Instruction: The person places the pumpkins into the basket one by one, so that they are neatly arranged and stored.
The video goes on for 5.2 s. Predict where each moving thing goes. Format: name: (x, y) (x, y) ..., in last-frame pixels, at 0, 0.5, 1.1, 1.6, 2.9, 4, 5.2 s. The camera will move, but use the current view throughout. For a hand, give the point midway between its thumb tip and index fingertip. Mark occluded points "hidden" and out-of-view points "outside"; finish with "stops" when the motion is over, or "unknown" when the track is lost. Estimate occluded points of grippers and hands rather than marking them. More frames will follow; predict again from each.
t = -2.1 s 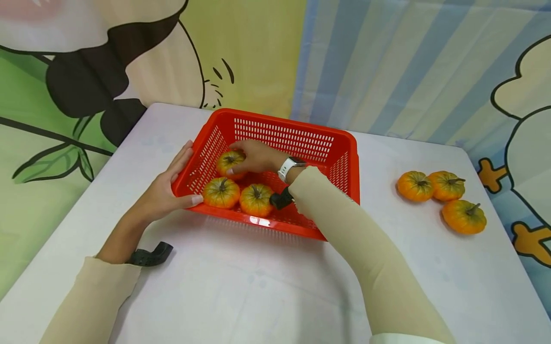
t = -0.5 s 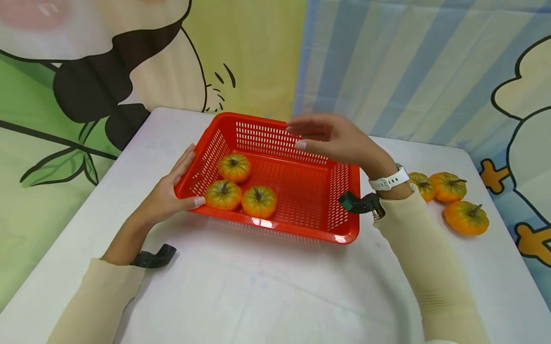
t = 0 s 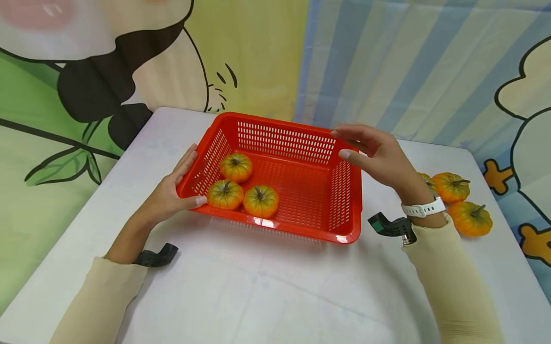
small orange pumpkin: (424, 183) (424, 183) (424, 183) (424, 183) (416, 185) (412, 181) (398, 164)
right hand: (335, 142) (363, 149) (408, 156) (430, 167) (420, 181) (419, 178) (404, 162)

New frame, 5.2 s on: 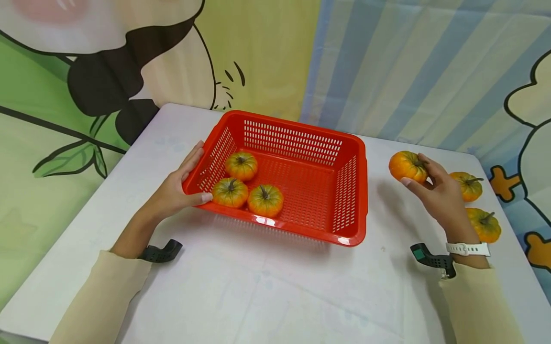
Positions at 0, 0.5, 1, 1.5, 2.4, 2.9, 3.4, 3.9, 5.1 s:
small orange pumpkin: (407, 167) (400, 156) (385, 142) (361, 129) (302, 130) (280, 140) (274, 151) (271, 164) (273, 173)
right hand: (411, 165) (402, 153) (386, 140) (362, 128) (299, 130) (276, 137) (269, 151) (267, 164) (268, 154)

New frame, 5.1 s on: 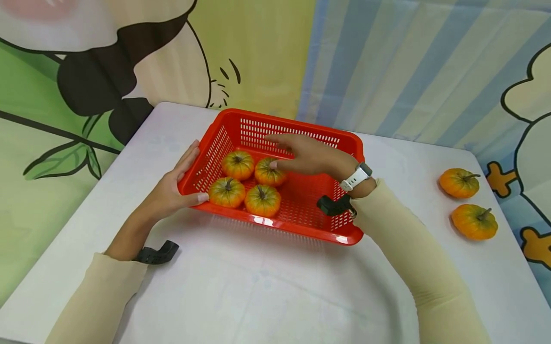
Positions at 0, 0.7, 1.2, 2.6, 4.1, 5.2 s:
right hand: (265, 153) (287, 147) (314, 148) (403, 168) (512, 213) (487, 222)

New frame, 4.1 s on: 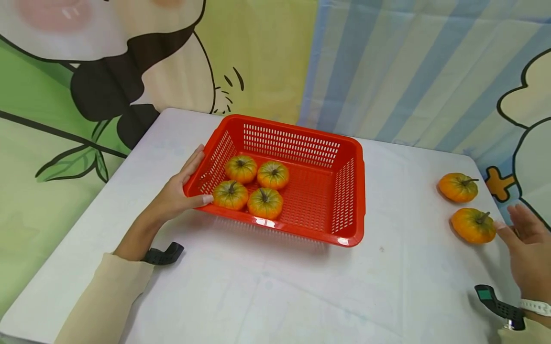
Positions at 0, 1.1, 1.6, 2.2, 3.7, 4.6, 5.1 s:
small orange pumpkin: (474, 226) (473, 225) (469, 223) (456, 217) (402, 175) (357, 155) (330, 155)
right hand: (510, 216) (486, 225) (483, 222) (466, 215) (409, 172) (363, 153) (336, 152)

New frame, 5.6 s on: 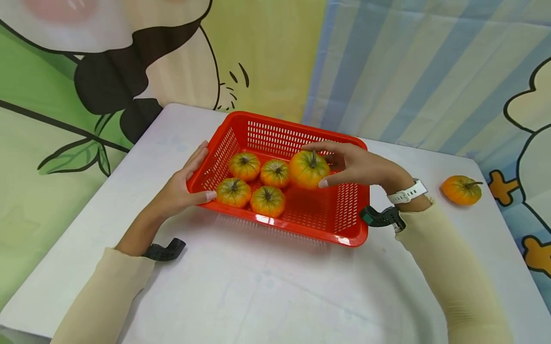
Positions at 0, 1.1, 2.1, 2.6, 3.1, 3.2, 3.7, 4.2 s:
small orange pumpkin: (309, 169) (297, 199) (303, 210) stops
right hand: (309, 166) (296, 199) (298, 203) (306, 191) (317, 175) (322, 171) (360, 155) (412, 148)

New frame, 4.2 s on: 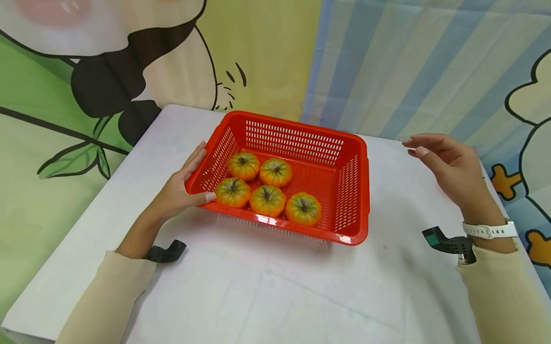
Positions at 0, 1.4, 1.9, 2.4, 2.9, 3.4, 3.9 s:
small orange pumpkin: (460, 185) (460, 185) (460, 185) (461, 183) (454, 172) (445, 158) (422, 143)
right hand: (412, 145) (491, 168) (480, 178) (470, 177) unknown

